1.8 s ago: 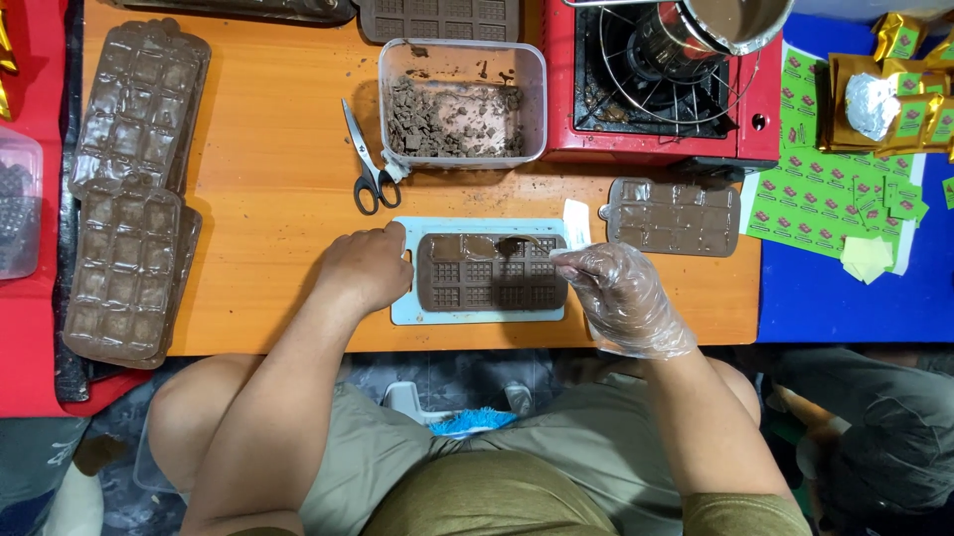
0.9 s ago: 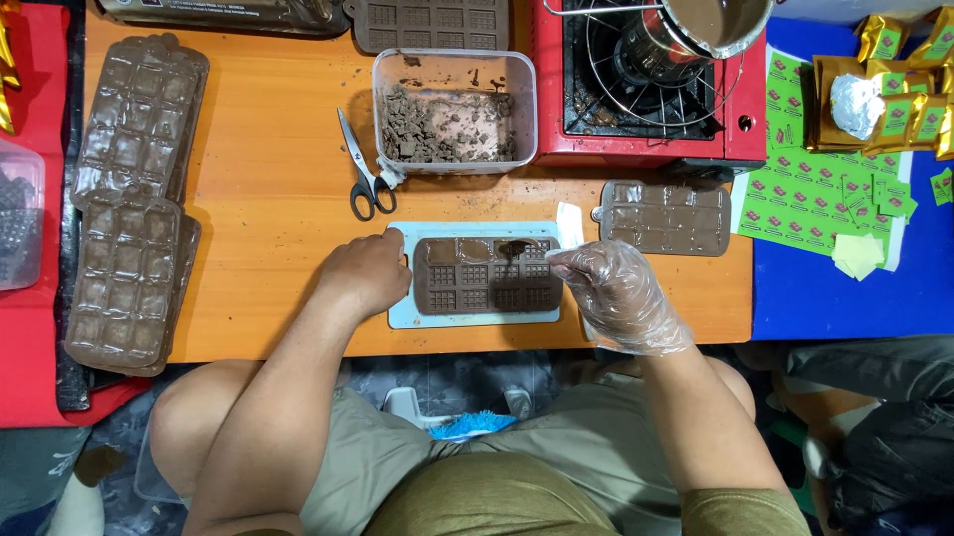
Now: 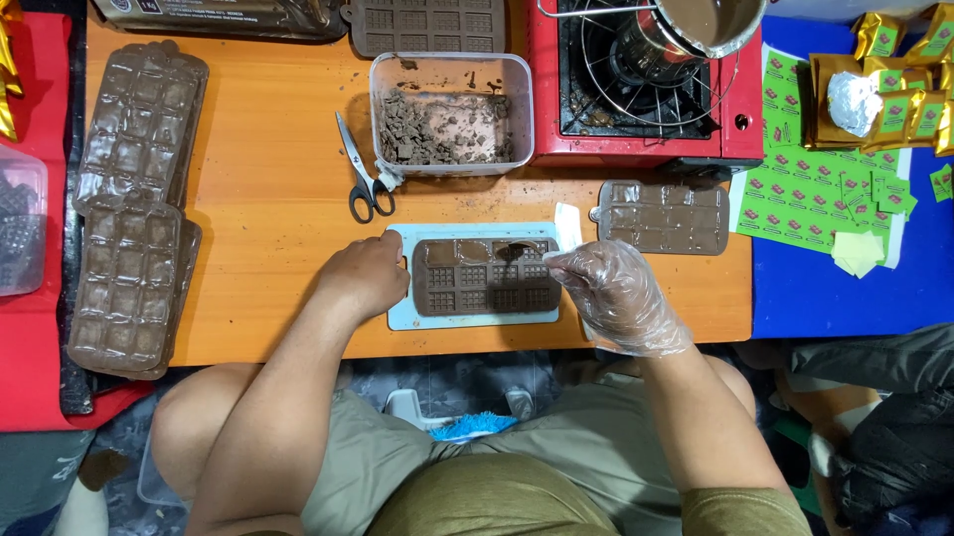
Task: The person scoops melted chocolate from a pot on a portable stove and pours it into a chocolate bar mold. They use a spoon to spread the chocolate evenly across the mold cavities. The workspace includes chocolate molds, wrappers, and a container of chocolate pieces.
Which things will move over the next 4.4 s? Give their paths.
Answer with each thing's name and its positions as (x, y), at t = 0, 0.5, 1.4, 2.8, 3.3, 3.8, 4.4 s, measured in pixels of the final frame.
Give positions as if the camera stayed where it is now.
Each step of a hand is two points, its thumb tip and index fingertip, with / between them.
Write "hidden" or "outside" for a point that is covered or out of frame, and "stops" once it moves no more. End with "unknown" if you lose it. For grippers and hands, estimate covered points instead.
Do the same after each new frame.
metal spoon: (537, 258) (535, 258) (547, 256) (741, 3) (730, 15) (725, 41) (718, 52)
right hand: (554, 266)/(548, 264) (555, 269)/(549, 269) (551, 260)/(550, 260) (787, 4)/outside (777, 11)/outside (768, 67)/(758, 68) (752, 86)/(748, 73)

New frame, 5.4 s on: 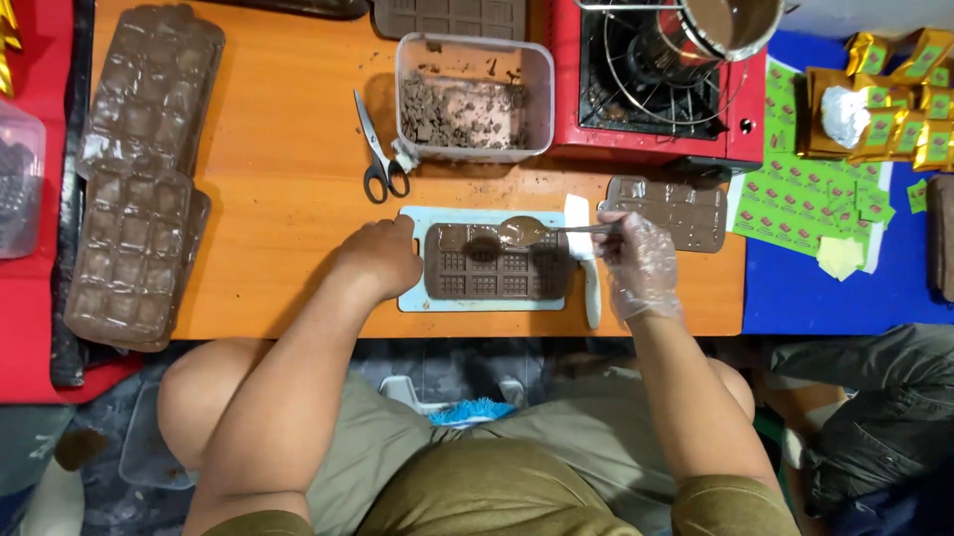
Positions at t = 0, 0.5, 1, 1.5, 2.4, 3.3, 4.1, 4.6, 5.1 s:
right hand: (628, 215)/(606, 214) (601, 235)/(585, 235) (594, 231)/(582, 232) (594, 231)/(579, 232) (593, 230)/(576, 233) (597, 230)/(580, 232) (594, 231)/(580, 232) (604, 227)/(584, 229) (604, 224)/(585, 228)

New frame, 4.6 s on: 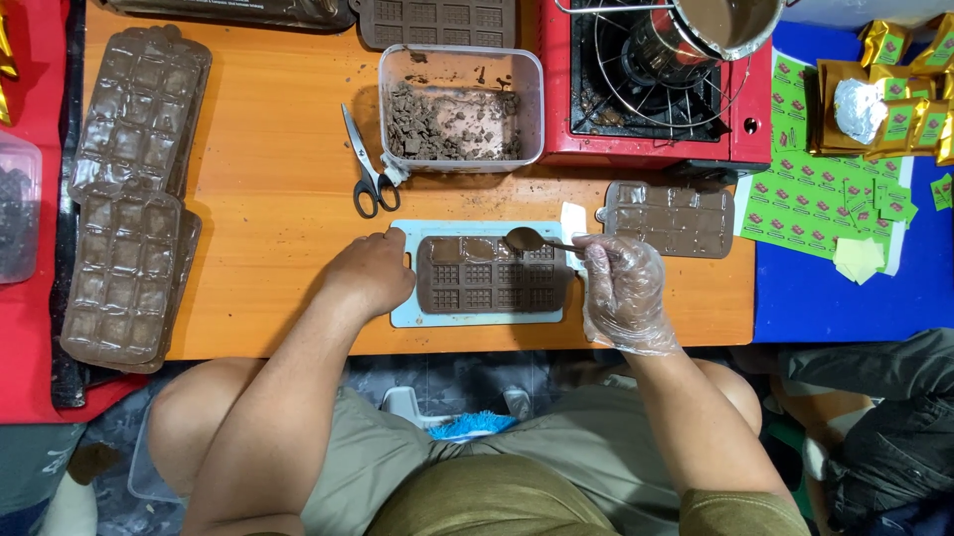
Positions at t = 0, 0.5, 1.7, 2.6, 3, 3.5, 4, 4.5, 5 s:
metal spoon: (558, 246) (561, 248) (545, 257) (545, 259) (544, 260) (541, 261) (544, 262) (547, 261) (551, 255)
right hand: (597, 239)/(577, 242) (597, 237)/(578, 240) (567, 260)/(563, 264) (570, 262)/(563, 269) (570, 263)/(562, 271) (570, 264)/(563, 272) (574, 268)/(568, 277) (576, 264)/(567, 273) (575, 259)/(568, 265)

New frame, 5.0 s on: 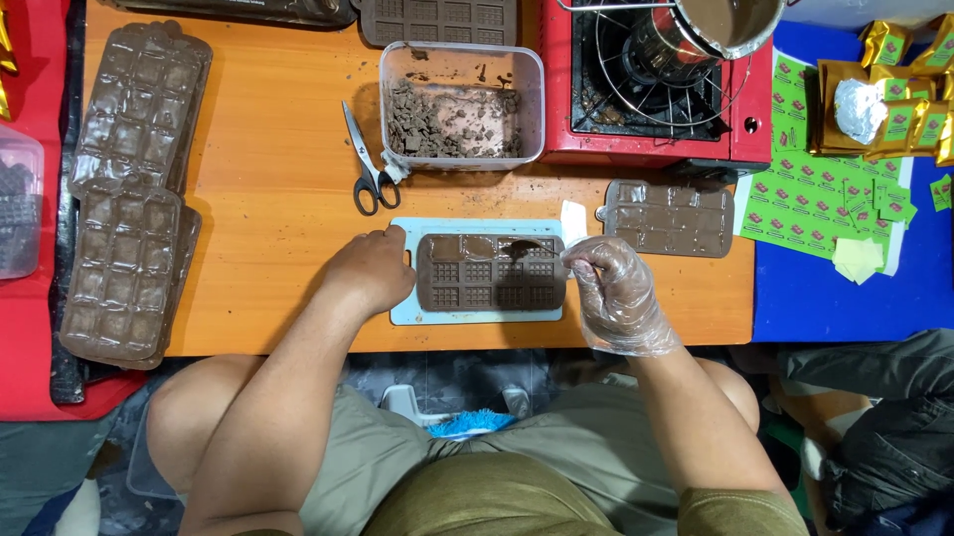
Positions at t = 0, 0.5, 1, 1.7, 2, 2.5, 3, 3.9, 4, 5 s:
right hand: (576, 257)/(568, 263) (571, 257)/(566, 263) (574, 252)/(564, 258) (578, 249)/(568, 252) (598, 243)/(580, 244) stops

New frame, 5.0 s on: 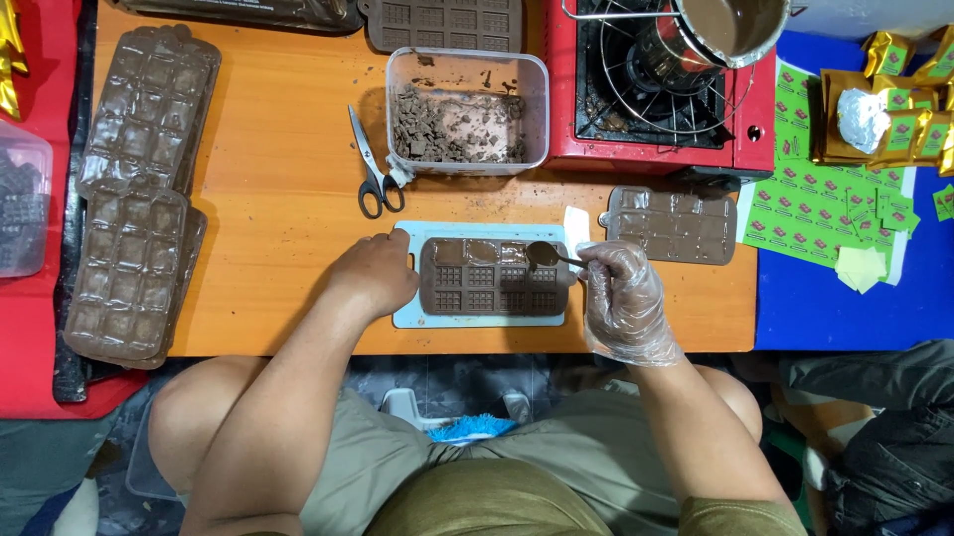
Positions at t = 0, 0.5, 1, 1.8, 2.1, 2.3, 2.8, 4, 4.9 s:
metal spoon: (569, 261) (566, 265) (568, 263) (570, 262) (590, 249) (615, 231) (670, 189) (735, 32) (734, 59)
left hand: (404, 269)/(397, 256) (404, 267)/(397, 256) (403, 268)/(397, 256) (405, 269)/(397, 255) (410, 271)/(399, 254) (413, 271)/(399, 251) (413, 270)/(406, 254) (423, 272)/(410, 254) (427, 272)/(410, 253)
right hand: (600, 252)/(584, 256) (602, 256)/(581, 258) (608, 251)/(586, 254) (608, 251)/(588, 254) (643, 233)/(624, 235) (699, 209)/(678, 199) (768, 192)/(758, 196) (769, 39)/(771, 12) (766, 97)/(758, 82)

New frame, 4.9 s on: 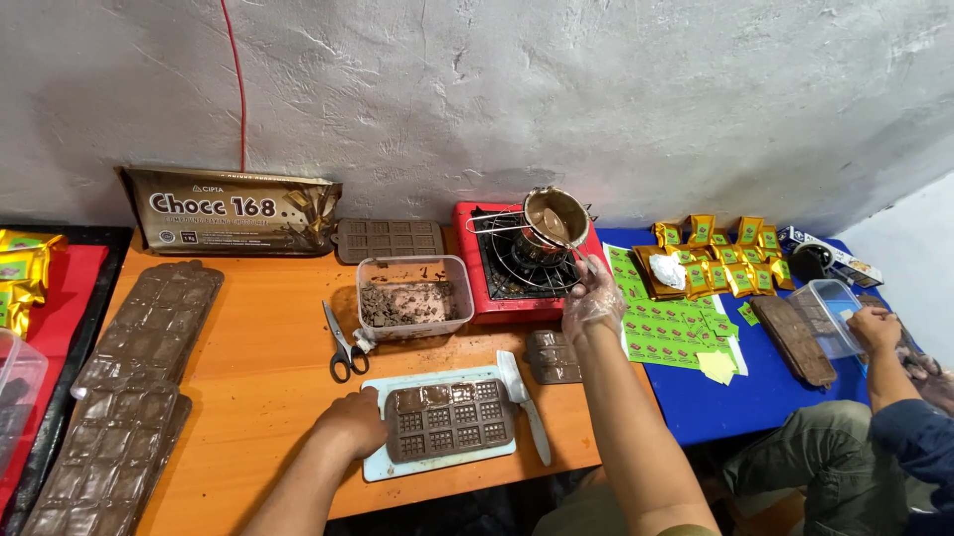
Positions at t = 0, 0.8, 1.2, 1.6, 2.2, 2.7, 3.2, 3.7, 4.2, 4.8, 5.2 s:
metal spoon: (571, 247) (573, 248) (576, 244) (571, 278) (508, 384) (500, 382) (502, 383) (503, 382) (505, 381) stops
right hand: (595, 264)/(589, 257) (592, 263)/(590, 256) (602, 261)/(598, 253) (618, 302)/(602, 287) (555, 353)/(535, 368) (546, 358)/(523, 368) (546, 360)/(525, 369) (547, 359)/(525, 369) (548, 356)/(527, 367) (551, 354)/(533, 365) (553, 354)/(535, 364)

